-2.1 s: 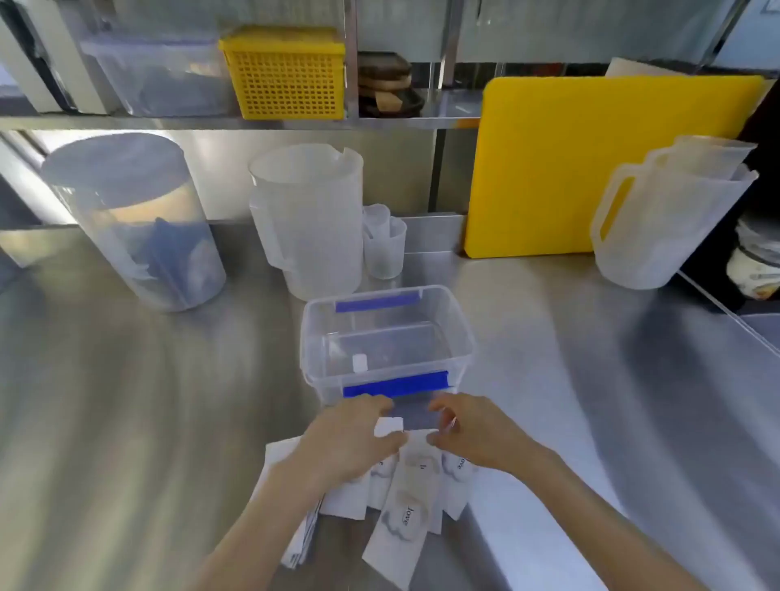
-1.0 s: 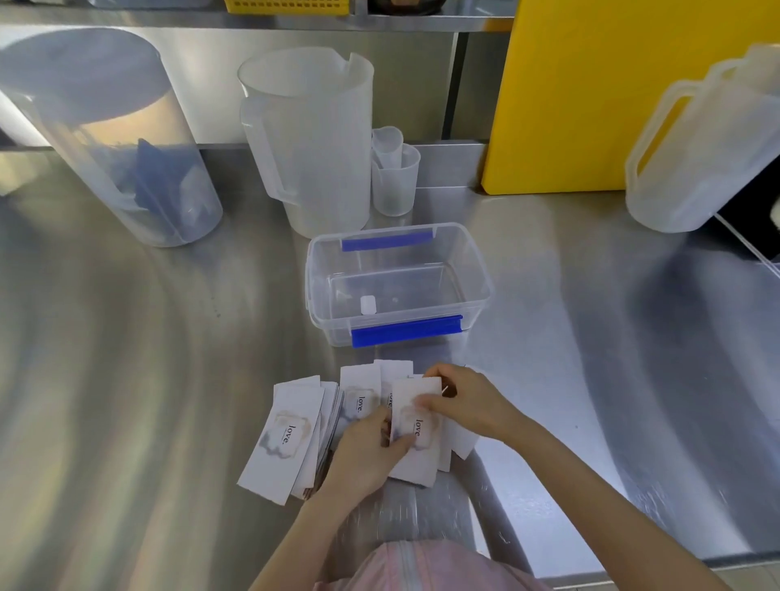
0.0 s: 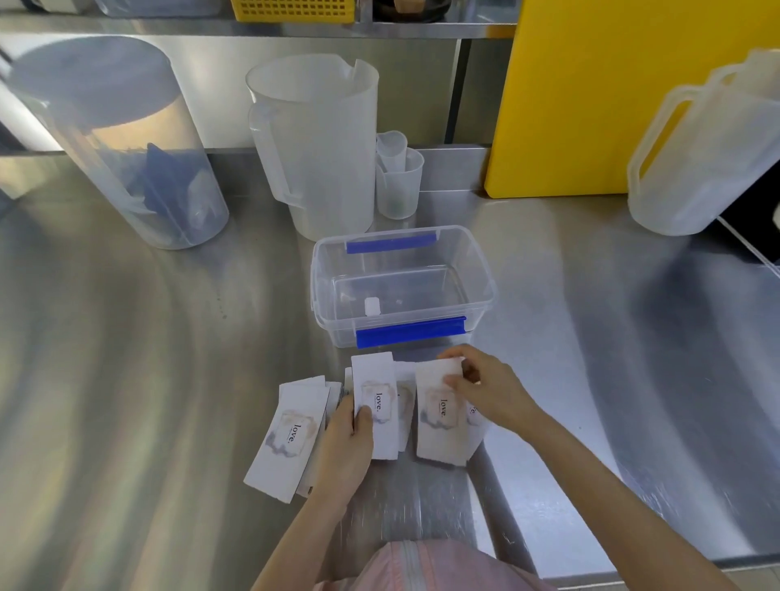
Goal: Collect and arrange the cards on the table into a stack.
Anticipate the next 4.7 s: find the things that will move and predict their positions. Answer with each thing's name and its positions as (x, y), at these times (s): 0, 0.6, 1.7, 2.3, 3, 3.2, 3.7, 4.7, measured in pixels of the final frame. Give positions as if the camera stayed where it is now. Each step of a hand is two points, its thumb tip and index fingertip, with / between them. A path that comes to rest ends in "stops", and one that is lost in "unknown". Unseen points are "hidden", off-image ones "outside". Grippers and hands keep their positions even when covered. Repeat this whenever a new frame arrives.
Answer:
stack of white 'love' cards: (375, 405) (391, 410) (378, 408) (384, 415) (343, 405) (347, 407) (351, 405) (310, 396)
white 'love' card: (440, 411) (404, 413) hidden hidden hidden hidden hidden hidden
white 'love' card: (475, 423) (475, 423) (460, 391) (399, 418) hidden hidden hidden hidden
white 'love' card: (406, 402) (406, 402) (406, 402) (401, 403) (398, 403) (412, 390) (374, 383) hidden
left hand: (363, 404)/(374, 400) (390, 402)/(392, 393) (372, 402)/(376, 390) (388, 401)/(389, 392) (331, 394)/(337, 389) (335, 396)/(341, 389) (344, 393)/(356, 393) (306, 392)/(319, 389)
right hand: (445, 370)/(441, 355) (418, 361)/(424, 346) (461, 354)/(460, 339) (389, 375)/(401, 357) (400, 402)/(428, 354) (427, 388)/(438, 356) (395, 372)/(397, 338) (364, 380)/(379, 351)

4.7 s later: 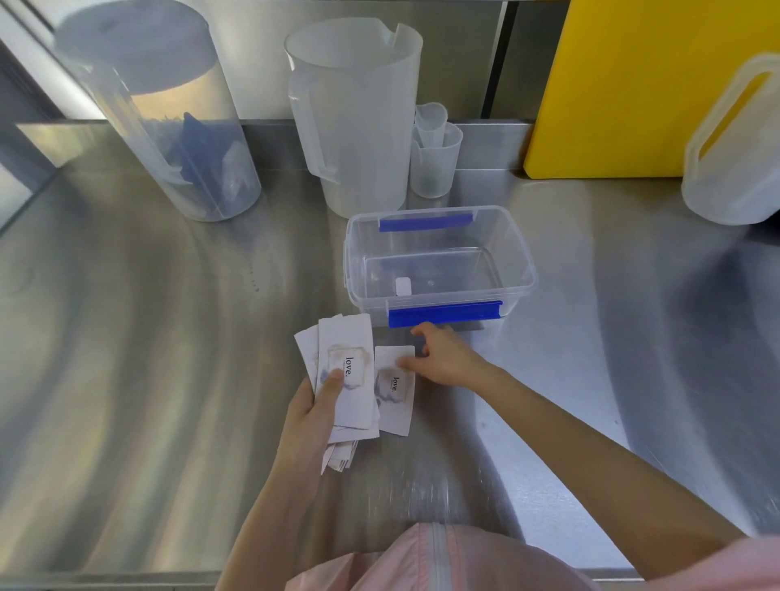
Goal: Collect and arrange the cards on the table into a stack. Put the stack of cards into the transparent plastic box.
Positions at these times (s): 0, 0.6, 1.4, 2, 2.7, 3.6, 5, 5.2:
stack of white 'love' cards: (345, 373) (353, 383) (399, 387) (426, 378) (435, 392) (443, 388) (341, 357) (320, 384)
white 'love' card: (394, 389) (405, 390) (447, 381) hidden hidden hidden hidden hidden
left hand: (341, 369)/(352, 367) (347, 381)/(355, 375) (397, 373)/(406, 369) (427, 373)/(426, 360) (434, 400)/(427, 375) (424, 401)/(410, 376) (321, 331)/(313, 319) (312, 353)/(316, 342)
right hand: (395, 360)/(410, 332) (399, 390)/(427, 341) (441, 344)/(445, 320) (424, 387)/(434, 358) (466, 397)/(440, 358) (474, 397)/(473, 352) (354, 358)/(356, 356) (325, 387)/(344, 369)

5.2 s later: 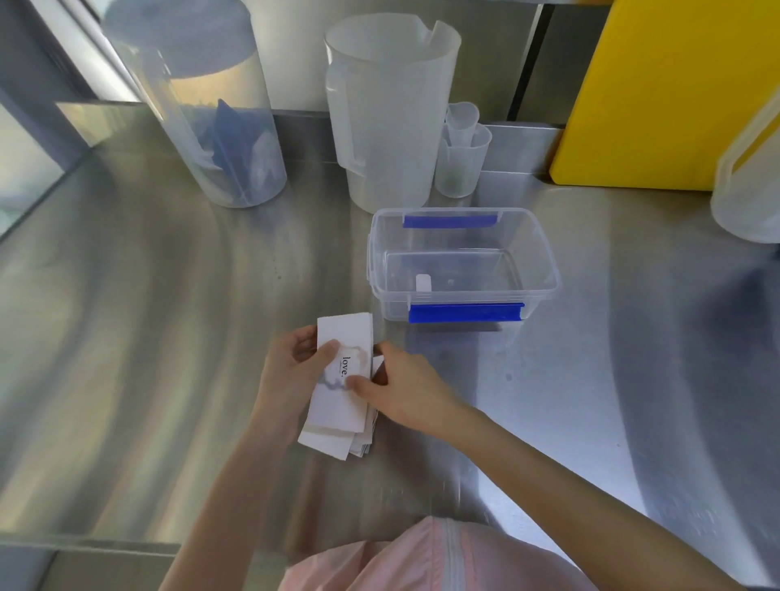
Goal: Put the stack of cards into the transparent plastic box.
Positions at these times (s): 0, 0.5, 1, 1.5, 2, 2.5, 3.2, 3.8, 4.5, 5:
stack of white 'love' cards: (341, 372) (339, 391) (347, 394) (362, 394) (427, 381) (434, 383) (444, 390) (444, 380) (444, 389) (444, 382)
loose pile of white 'love' cards: (338, 426) (338, 426) (346, 412) (362, 408) hidden hidden hidden hidden hidden hidden
left hand: (335, 341)/(340, 330) (342, 360)/(330, 354) (360, 368)/(366, 385) (376, 365)/(369, 363) (418, 402)/(402, 339) (441, 420)/(394, 335) (428, 415)/(392, 342) (437, 408)/(396, 339) (437, 420)/(399, 354) (431, 415)/(402, 354)
right hand: (346, 375)/(364, 359) (342, 396)/(383, 368) (350, 400)/(357, 392) (368, 401)/(383, 367) (420, 414)/(426, 329) (425, 422)/(428, 335) (453, 430)/(488, 349) (446, 412)/(472, 348) (447, 422)/(464, 360) (449, 417)/(465, 350)

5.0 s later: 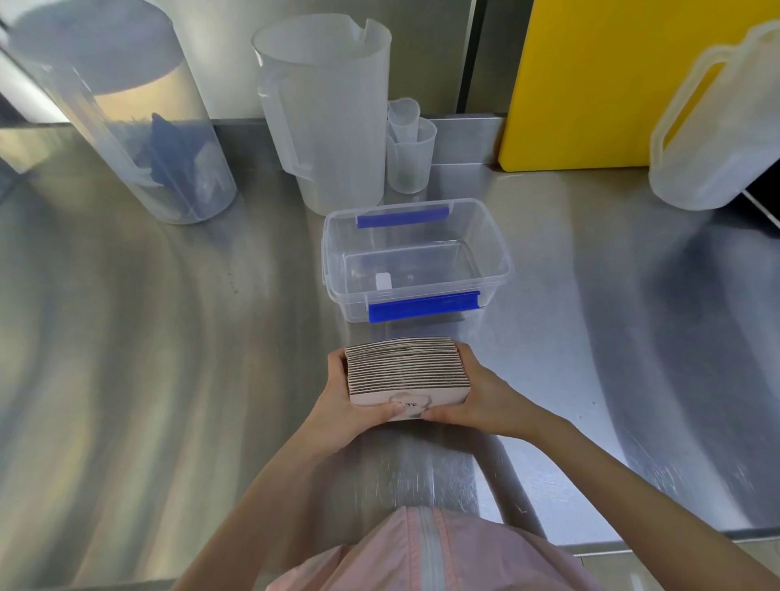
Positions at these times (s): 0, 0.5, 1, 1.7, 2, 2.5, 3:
stack of white 'love' cards: (407, 378) (398, 368) (393, 359) (381, 238) (355, 261) stops
left hand: (398, 412)/(364, 355) (394, 393)/(362, 339) (377, 347)/(372, 310) (323, 252)/(318, 250) (328, 253)/(324, 249) (326, 252)/(319, 248) (328, 252)/(312, 244)
right hand: (414, 412)/(424, 344) (396, 375)/(396, 291) (379, 355)/(378, 321) (374, 225)/(375, 241) (352, 255)/(355, 266) (343, 243)/(342, 257) (351, 243)/(360, 256)

